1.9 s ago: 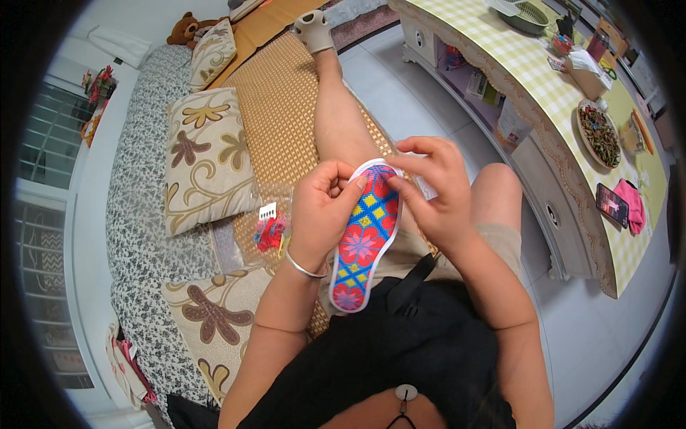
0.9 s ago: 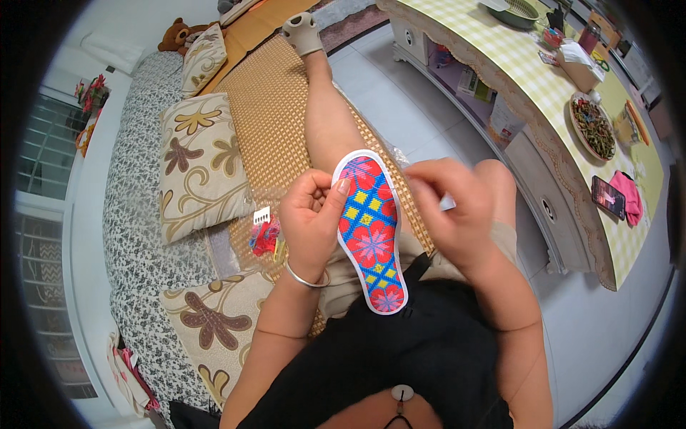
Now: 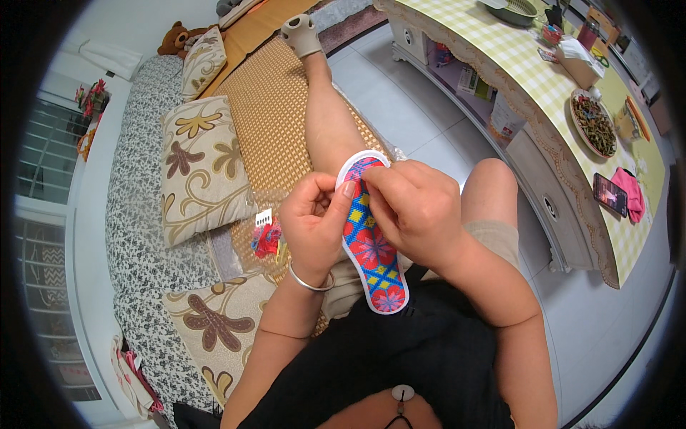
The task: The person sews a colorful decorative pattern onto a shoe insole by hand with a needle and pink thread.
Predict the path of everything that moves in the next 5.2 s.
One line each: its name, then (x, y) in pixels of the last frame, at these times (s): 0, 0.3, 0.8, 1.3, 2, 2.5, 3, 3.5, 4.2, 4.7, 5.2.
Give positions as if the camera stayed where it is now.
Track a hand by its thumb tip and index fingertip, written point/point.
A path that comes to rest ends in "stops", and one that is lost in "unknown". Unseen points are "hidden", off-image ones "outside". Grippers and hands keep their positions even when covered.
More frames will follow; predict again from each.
colorful embroidered insole: (371, 234) (369, 219) (368, 214) (382, 253) (305, 239) (323, 252) (325, 252) (364, 251) (361, 242) (286, 204) (363, 232)
sewing needle with pink thread: (361, 179) (360, 183) (374, 190) (393, 172) (495, 143) (342, 198) (343, 197) (354, 185) (366, 170) (629, 208) (361, 173)
left hand: (350, 185)/(346, 189) (357, 186)/(353, 189) (358, 193)/(352, 190) (376, 215)/(380, 214) (300, 183)/(309, 197) (336, 202)/(342, 216) (342, 206)/(351, 215) (372, 193)/(374, 193) (365, 170)/(366, 172) (253, 165)/(253, 173) (335, 180)/(333, 186)
right hand: (376, 190)/(378, 182) (378, 186)/(373, 176) (395, 181)/(398, 174) (408, 164)/(400, 164) (509, 152)/(506, 146) (360, 203)/(356, 196) (364, 203)/(356, 194) (388, 184)/(380, 182) (386, 173)/(384, 159) (645, 197)/(646, 200) (379, 185)/(377, 173)

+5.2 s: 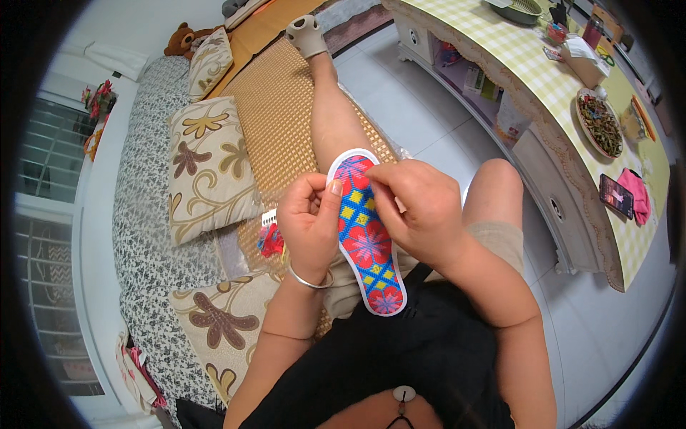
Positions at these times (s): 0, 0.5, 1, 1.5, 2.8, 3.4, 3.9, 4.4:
colorful embroidered insole: (366, 233) (367, 235) (369, 233) (367, 223) (367, 237) (304, 245) (322, 251) (346, 248)
sewing needle with pink thread: (362, 175) (357, 180) (361, 180) (360, 182) (466, 156) (469, 145) (338, 198) (366, 192)
left hand: (337, 181)/(336, 187) (342, 185)/(341, 190) (347, 185)/(344, 188) (355, 187)/(350, 190) (341, 195)/(347, 192) (301, 191)/(308, 202) (327, 208)/(330, 220) (342, 197)/(351, 201)
right hand: (380, 187)/(378, 174) (371, 188)/(369, 176) (376, 190)/(374, 179) (373, 191)/(375, 185) (487, 131)/(478, 126) (489, 154)/(484, 146) (358, 204)/(353, 196) (375, 193)/(368, 187)

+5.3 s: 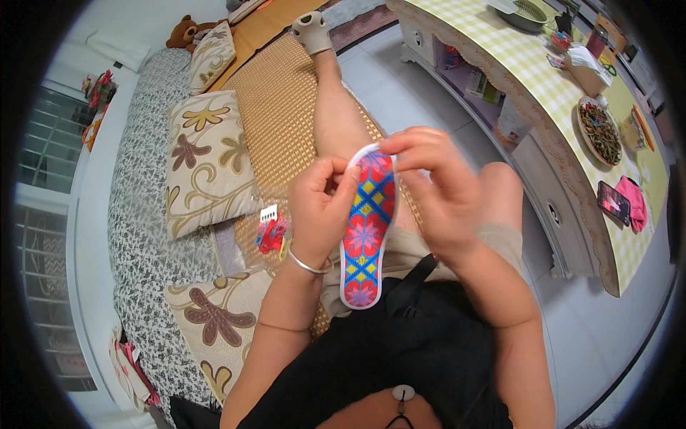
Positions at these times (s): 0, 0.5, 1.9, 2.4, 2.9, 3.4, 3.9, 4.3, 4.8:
colorful embroidered insole: (367, 225) (333, 211) (376, 228) (368, 209) (388, 239) (300, 223) (315, 239) (323, 249) (331, 252)
sewing needle with pink thread: (381, 150) (614, 195) (366, 178) (372, 179) (385, 191) (521, 163) (444, 160) (343, 190) (354, 193)
left hand: (353, 171)/(354, 174) (297, 166)/(299, 170) (356, 186)/(353, 184) (360, 187)/(357, 185) (375, 205)/(378, 197) (268, 173)/(272, 169) (314, 179)/(322, 192) (332, 197)/(335, 214) (338, 198)/(345, 213)
right hand: (412, 167)/(412, 157) (634, 187)/(635, 179) (382, 189)/(382, 180) (388, 193)/(395, 190) (393, 183)/(378, 180) (537, 158)/(536, 150) (463, 166)/(458, 159) (364, 198)/(359, 188) (372, 197)/(367, 188)

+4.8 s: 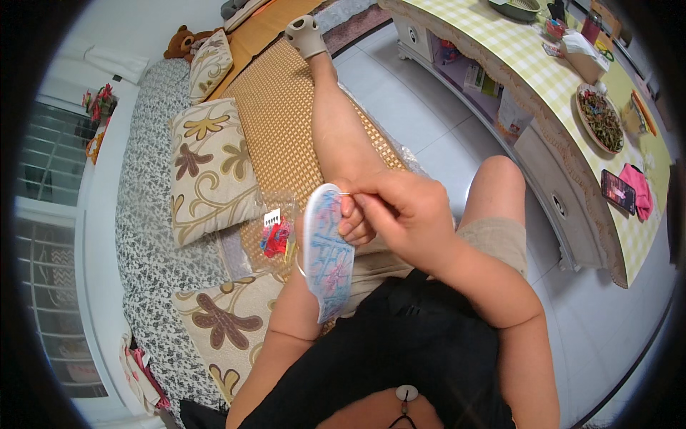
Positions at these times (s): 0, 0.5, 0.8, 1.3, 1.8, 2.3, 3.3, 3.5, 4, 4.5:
colorful embroidered insole: (327, 253) (362, 263) (365, 264) (370, 265) stops
left hand: (332, 200)/(340, 214) (370, 205)/(376, 213) (375, 208)/(379, 215) (381, 210)/(387, 216) (382, 211)/(389, 217) (380, 213)/(388, 215) (385, 213)/(394, 220) (388, 214)/(395, 220) (395, 214)/(401, 221) (390, 215)/(395, 215)
right hand: (364, 198)/(358, 188) (390, 197)/(383, 196) (395, 198)/(390, 197) (402, 204)/(394, 200) (402, 205)/(395, 202) (399, 210)/(391, 204) (404, 210)/(398, 207) (406, 210)/(400, 206) stops

